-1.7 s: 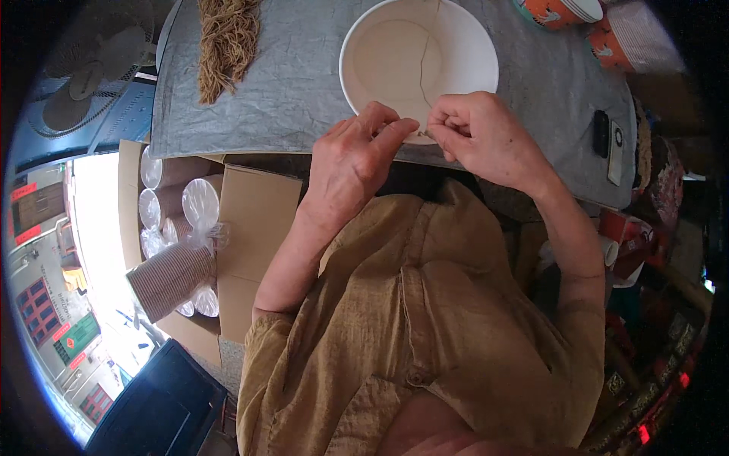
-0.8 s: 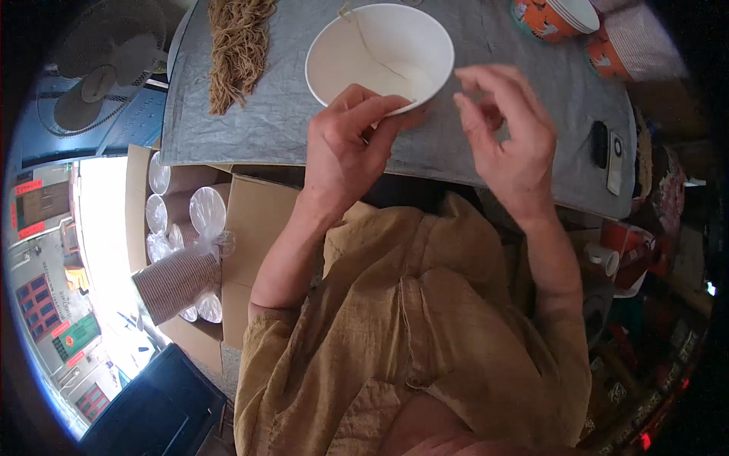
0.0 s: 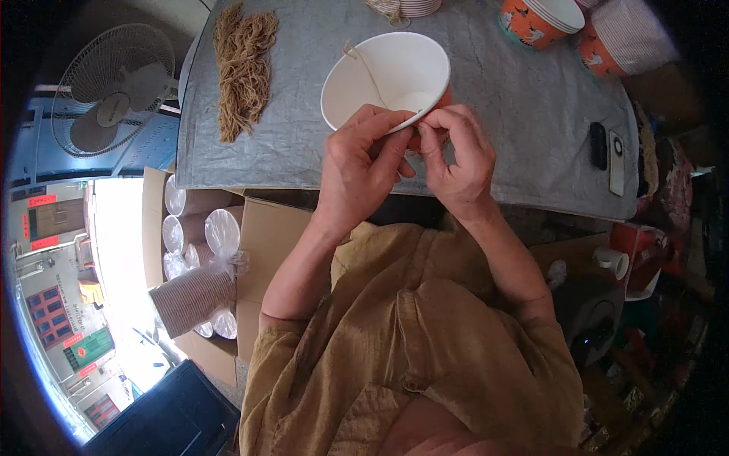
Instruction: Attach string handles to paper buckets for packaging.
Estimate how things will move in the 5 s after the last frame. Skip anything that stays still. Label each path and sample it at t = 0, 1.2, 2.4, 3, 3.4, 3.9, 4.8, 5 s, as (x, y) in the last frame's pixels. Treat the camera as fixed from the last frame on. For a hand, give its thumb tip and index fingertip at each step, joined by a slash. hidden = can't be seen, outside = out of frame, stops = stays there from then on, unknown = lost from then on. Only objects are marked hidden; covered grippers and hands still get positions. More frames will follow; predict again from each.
orange paper bucket with white inside: (387, 84) (383, 76) (395, 78) (402, 74) (405, 72) (406, 74) (420, 82) (405, 85)
piece of jute string: (375, 83) (388, 91) (394, 89) (405, 84) (404, 84) (411, 87) (429, 80) (427, 72)
left hand: (407, 134)/(416, 125) (423, 169)/(421, 164) (414, 133)/(412, 125) (430, 138)/(433, 130) (429, 143)/(430, 137) (405, 120)/(395, 120) (424, 99)/(433, 106) (428, 112)/(444, 126)
right hand: (423, 127)/(432, 120) (442, 169)/(439, 167) (441, 124)/(439, 118) (448, 131)/(442, 129) (458, 125)/(446, 142) (454, 127)/(455, 128) (435, 148)/(443, 141) (427, 129)/(436, 125)

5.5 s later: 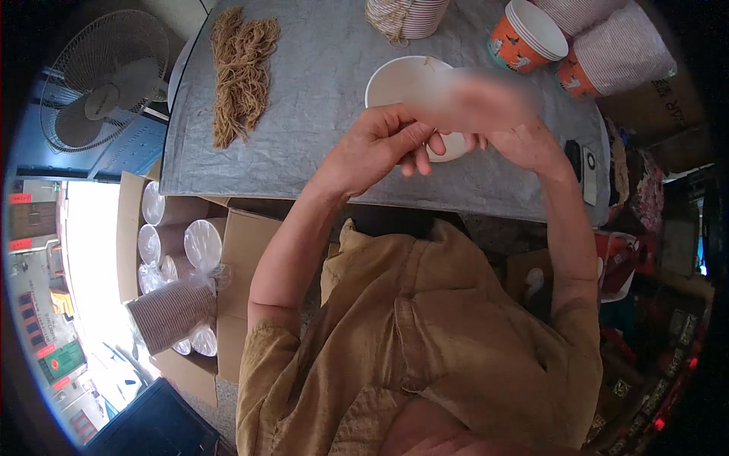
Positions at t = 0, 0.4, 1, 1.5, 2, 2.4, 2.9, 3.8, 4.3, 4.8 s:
orange paper bucket with white inside: (419, 106) (426, 114) (432, 124) (436, 124) stops
piece of jute string: (441, 114) (438, 128) (433, 127) (429, 127) (433, 121) (434, 139) (433, 138) (441, 141) (435, 138) (433, 148)
left hand: (433, 124)/(445, 134) (431, 127)/(434, 132) (421, 139)/(421, 136) (420, 138)/(419, 130) (416, 130)/(415, 127) (421, 133)/(421, 131) (422, 136)/(424, 133) (427, 141)/(428, 138) (428, 144)/(425, 139) (428, 153)/(420, 152)
right hand: (455, 109)/(452, 117) (461, 119)/(461, 126) (443, 119)/(439, 124) (435, 124)/(433, 133) (451, 124)/(448, 116) (432, 150)/(442, 134) (442, 143)/(444, 139) (448, 128)/(441, 131) (444, 137)/(437, 136) (441, 149)/(437, 148)

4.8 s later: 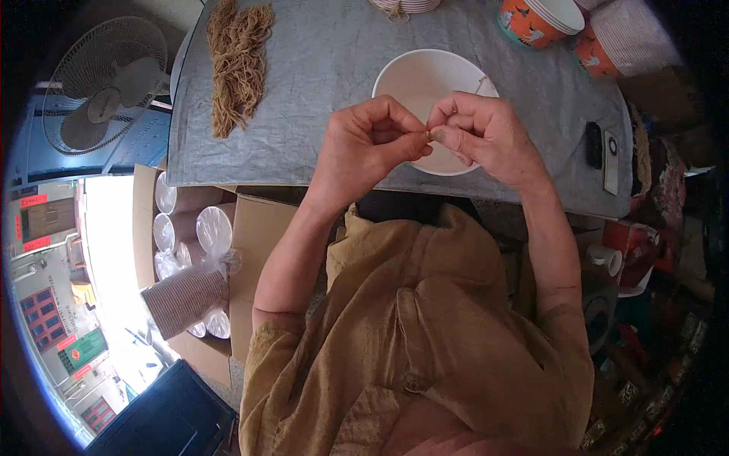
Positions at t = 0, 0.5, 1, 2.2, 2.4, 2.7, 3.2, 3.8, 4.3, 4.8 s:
orange paper bucket with white inside: (436, 109) (438, 114) (437, 115) (438, 114) (440, 113) (441, 113) (443, 113) (449, 117) (448, 93) outside
piece of jute string: (429, 130) (439, 128) hidden (439, 130) (437, 127) (437, 123) (443, 115) (449, 103) (441, 74) outside
left hand: (424, 136)/(415, 135) (420, 129)/(415, 125) (424, 131)/(420, 122) (420, 127)/(423, 122) (422, 126)/(425, 121) (422, 126)/(427, 116) (423, 123)/(429, 106) (419, 126)/(418, 125) (418, 152)/(420, 139) (391, 43)/(399, 29)
right hand: (439, 132)/(435, 130) (448, 124)/(444, 128) (446, 122)/(439, 124) (454, 111)/(440, 122) (449, 115)/(439, 124) (448, 113)/(440, 119) (455, 98)/(450, 108) (475, 99)/(475, 103) (468, 9)/(457, 3) (613, 81)/outside

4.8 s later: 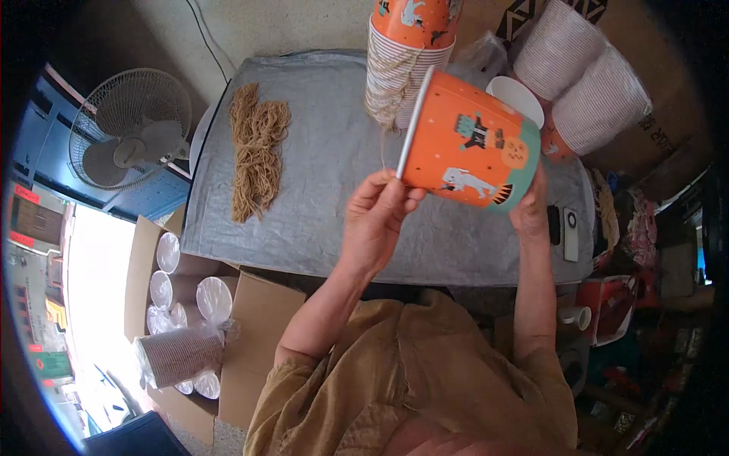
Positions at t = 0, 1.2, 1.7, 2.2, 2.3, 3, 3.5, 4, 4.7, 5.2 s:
orange paper bucket with white inside: (469, 140) outside (416, 6) (421, 21) (405, 22) (408, 25) (410, 22) (405, 34) (405, 34) hidden
piece of jute string: (383, 146) outside (411, 34) (418, 51) (403, 52) (398, 57) hidden hidden hidden hidden
orange paper bucket with white inside: (518, 99) (518, 99) (518, 99) (518, 99) (518, 99) (518, 99) (518, 99) (510, 109) (493, 136) (498, 134)
short stack of orange paper buckets: (496, 130) (496, 130) (496, 130) (496, 130) (496, 130) (496, 130) (496, 130) (490, 129) (470, 155) (475, 151)
left hand: (389, 184)/(395, 173) outside (378, 10)/outside (387, 27)/(377, 11) (376, 29)/(366, 14) (364, 32)/(361, 19) (337, 45)/(347, 38) (340, 182)/(350, 174) (474, 152)/(477, 158) (487, 158)/(486, 166)
right hand: (537, 197)/(522, 121) outside outside outside outside outside outside (499, 121)/(504, 125) (481, 159)/(482, 154) (499, 165)/(493, 151)

